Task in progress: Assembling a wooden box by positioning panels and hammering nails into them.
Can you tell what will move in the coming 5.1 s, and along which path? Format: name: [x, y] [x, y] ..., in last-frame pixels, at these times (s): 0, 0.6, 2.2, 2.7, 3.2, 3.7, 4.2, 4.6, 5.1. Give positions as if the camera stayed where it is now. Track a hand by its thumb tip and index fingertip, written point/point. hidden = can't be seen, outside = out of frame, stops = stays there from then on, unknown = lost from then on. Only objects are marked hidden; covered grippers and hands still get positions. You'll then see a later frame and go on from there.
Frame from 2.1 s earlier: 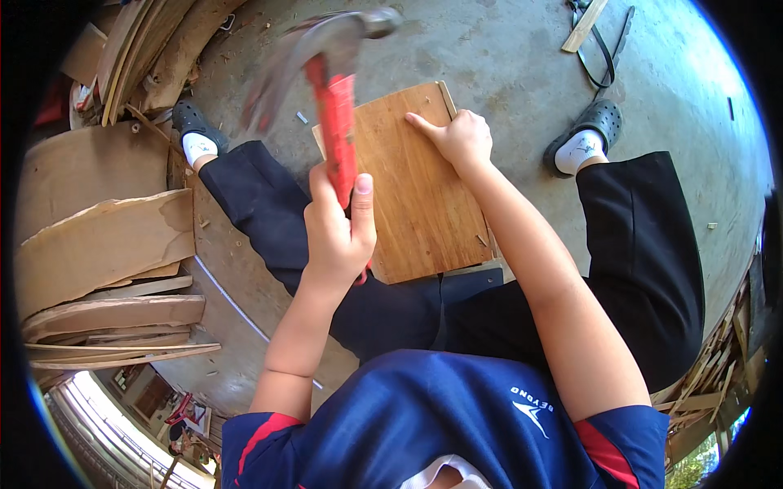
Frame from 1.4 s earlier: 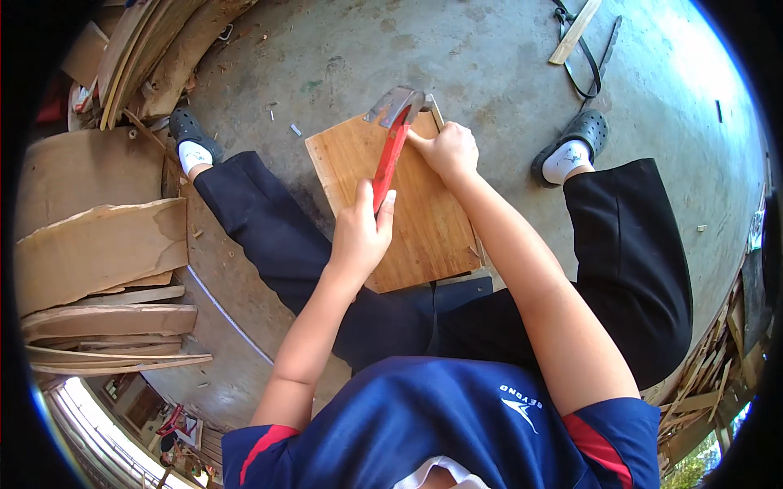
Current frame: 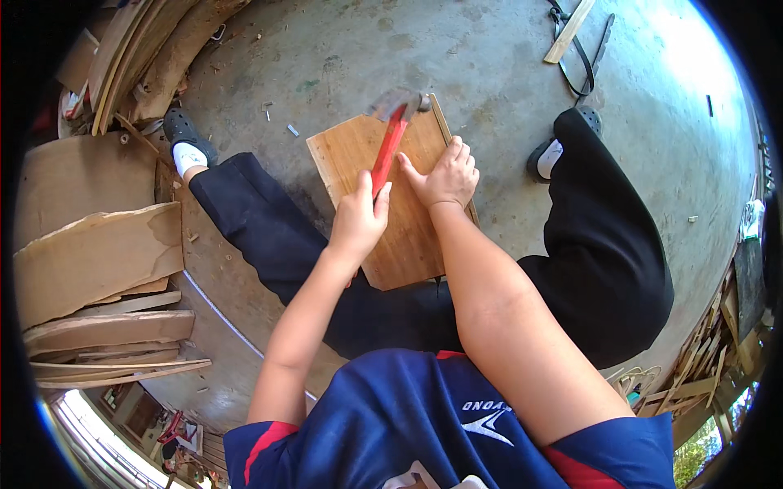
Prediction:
red-handled claw hammer: [388, 153] [395, 166] [351, 144] [375, 142] [396, 140] [384, 124] [391, 150] [394, 141] [404, 142]
left hand: [387, 187]/[374, 177] [402, 212]/[386, 204] [381, 179]/[377, 185] [382, 173]/[371, 172] [392, 181]/[372, 178] [399, 166]/[377, 164] [396, 177]/[376, 178] [395, 172]/[373, 172] [398, 178]/[373, 176]

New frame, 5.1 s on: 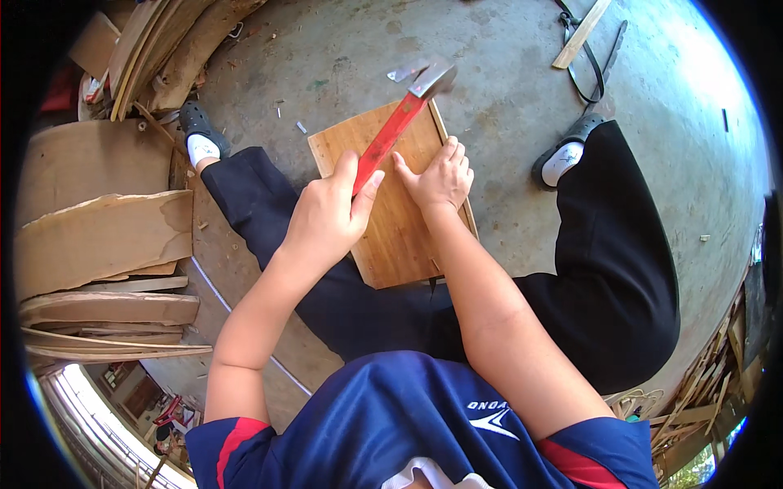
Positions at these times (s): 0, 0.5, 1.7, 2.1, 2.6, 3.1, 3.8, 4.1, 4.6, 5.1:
red-handled claw hammer: [384, 142] [373, 118] [339, 143] [350, 126] [387, 165] [354, 151] [297, 135] [401, 168] [353, 150] [373, 151]
left hand: [377, 178]/[354, 176] [380, 166]/[354, 166] [356, 174]/[342, 174] [354, 177]/[334, 179] [388, 196]/[372, 199] [371, 180]/[364, 187] [323, 174]/[325, 173] [401, 195]/[385, 199] [368, 182]/[358, 185] [378, 177]/[361, 180]
right hand: [395, 158]/[453, 139] [393, 157]/[452, 137] [388, 159]/[446, 138] [392, 157]/[450, 137] [391, 160]/[449, 138] [390, 159]/[448, 138] [407, 179]/[464, 147] stops

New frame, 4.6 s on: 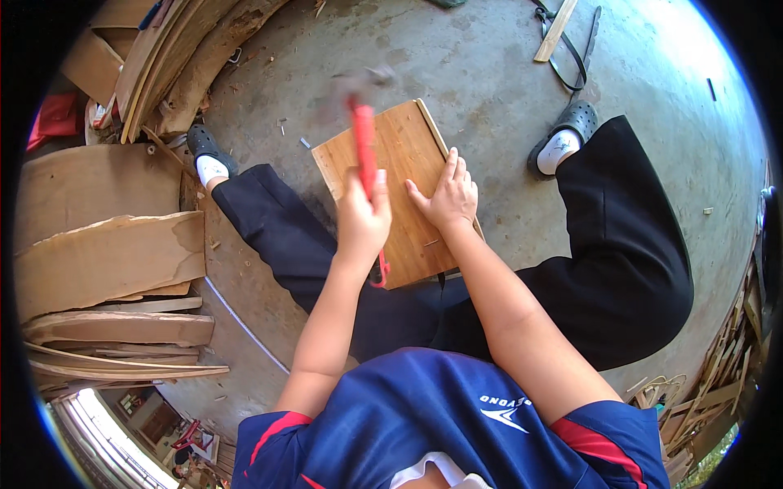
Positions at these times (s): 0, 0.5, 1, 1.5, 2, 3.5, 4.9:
red-handled claw hammer: [365, 149] [382, 150] [372, 191] [366, 224] [377, 219] [372, 223] [369, 223]
left hand: [379, 177]/[370, 182] [389, 173]/[372, 178] [378, 217]/[370, 220] [378, 233]/[381, 242] [386, 230]/[391, 241] [381, 233]/[388, 245] [378, 235]/[385, 245]
right hand: [409, 183]/[458, 150] [411, 181]/[461, 148] [415, 173]/[458, 135] [442, 220]/[444, 213] [452, 214]/[460, 209] [427, 103]/[436, 112] [424, 100]/[431, 114]

